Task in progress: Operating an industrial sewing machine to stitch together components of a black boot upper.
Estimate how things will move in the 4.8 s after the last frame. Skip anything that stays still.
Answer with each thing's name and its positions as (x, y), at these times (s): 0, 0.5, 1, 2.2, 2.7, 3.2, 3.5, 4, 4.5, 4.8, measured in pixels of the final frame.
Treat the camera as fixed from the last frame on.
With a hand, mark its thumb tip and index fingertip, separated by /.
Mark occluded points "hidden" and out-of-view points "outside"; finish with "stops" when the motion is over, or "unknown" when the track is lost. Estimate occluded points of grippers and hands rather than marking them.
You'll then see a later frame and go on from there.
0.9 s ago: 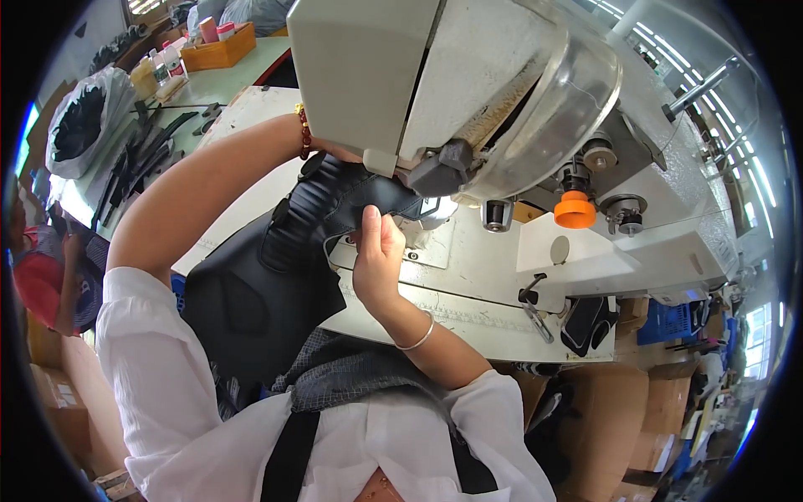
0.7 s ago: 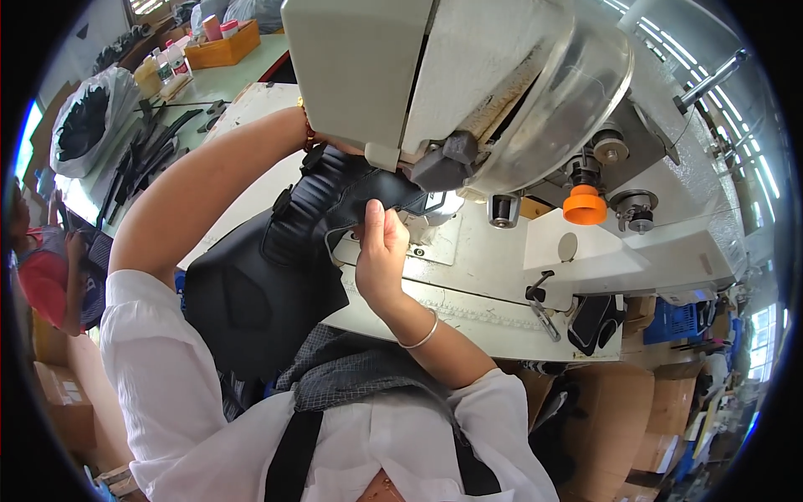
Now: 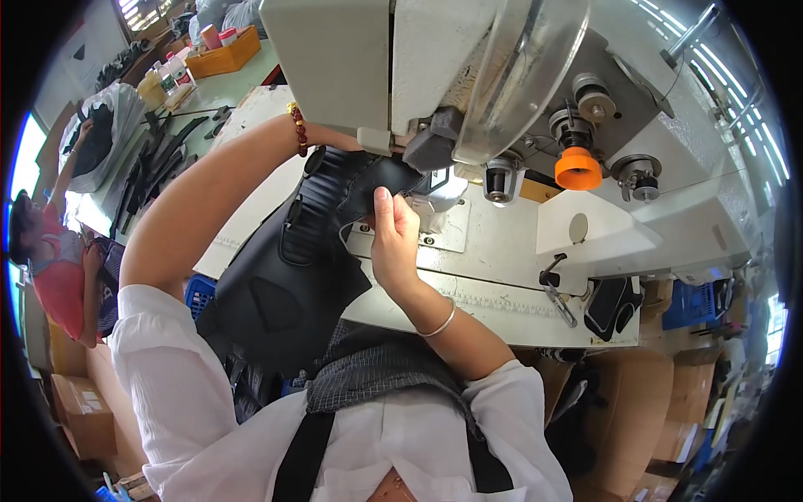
black boot upper: (305, 255) (322, 276) (315, 266) (366, 303) (368, 297) (381, 298) (403, 305) (395, 298) (473, 291) (465, 286)
left hand: (391, 148)/(401, 124) (396, 147)/(400, 133) (397, 151)/(402, 136) (405, 161)/(408, 149) (402, 152)/(409, 137) (404, 152)/(413, 136) (405, 159)/(409, 150) (401, 153)/(407, 143) (402, 173)/(402, 181) (401, 168)/(406, 163)
right hand: (380, 190)/(380, 222) (381, 201)/(369, 207) (362, 206)/(358, 208) (385, 242)/(380, 227) (388, 235)/(386, 213) (397, 234)/(395, 227) (416, 235)/(411, 223) (407, 238)/(412, 230) (464, 231)/(466, 231) (462, 235)/(460, 226)

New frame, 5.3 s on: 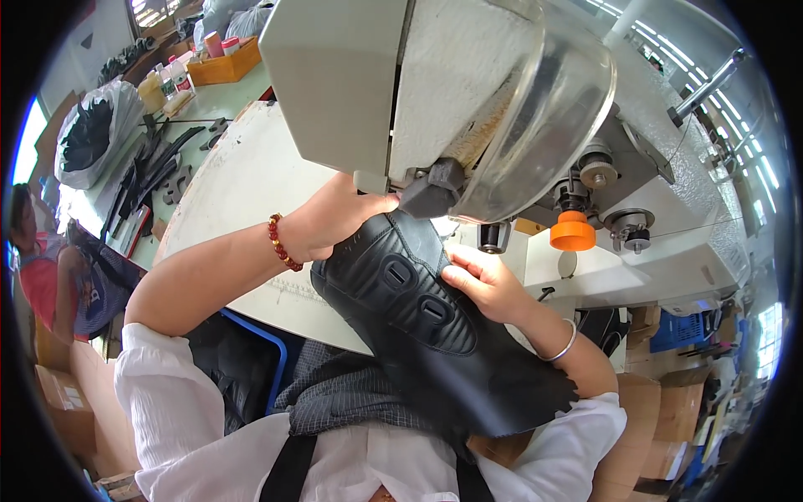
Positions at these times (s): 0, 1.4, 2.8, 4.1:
black boot upper: (437, 324) (357, 308) (332, 288) (318, 265)
left hand: (398, 195)/(402, 181) (410, 162)/(424, 159) (348, 271)/(355, 218) (376, 335)/(383, 306)
right hand: (443, 272)/(439, 276) (418, 261)/(419, 250) (383, 255)/(389, 261) (418, 289)/(413, 280)

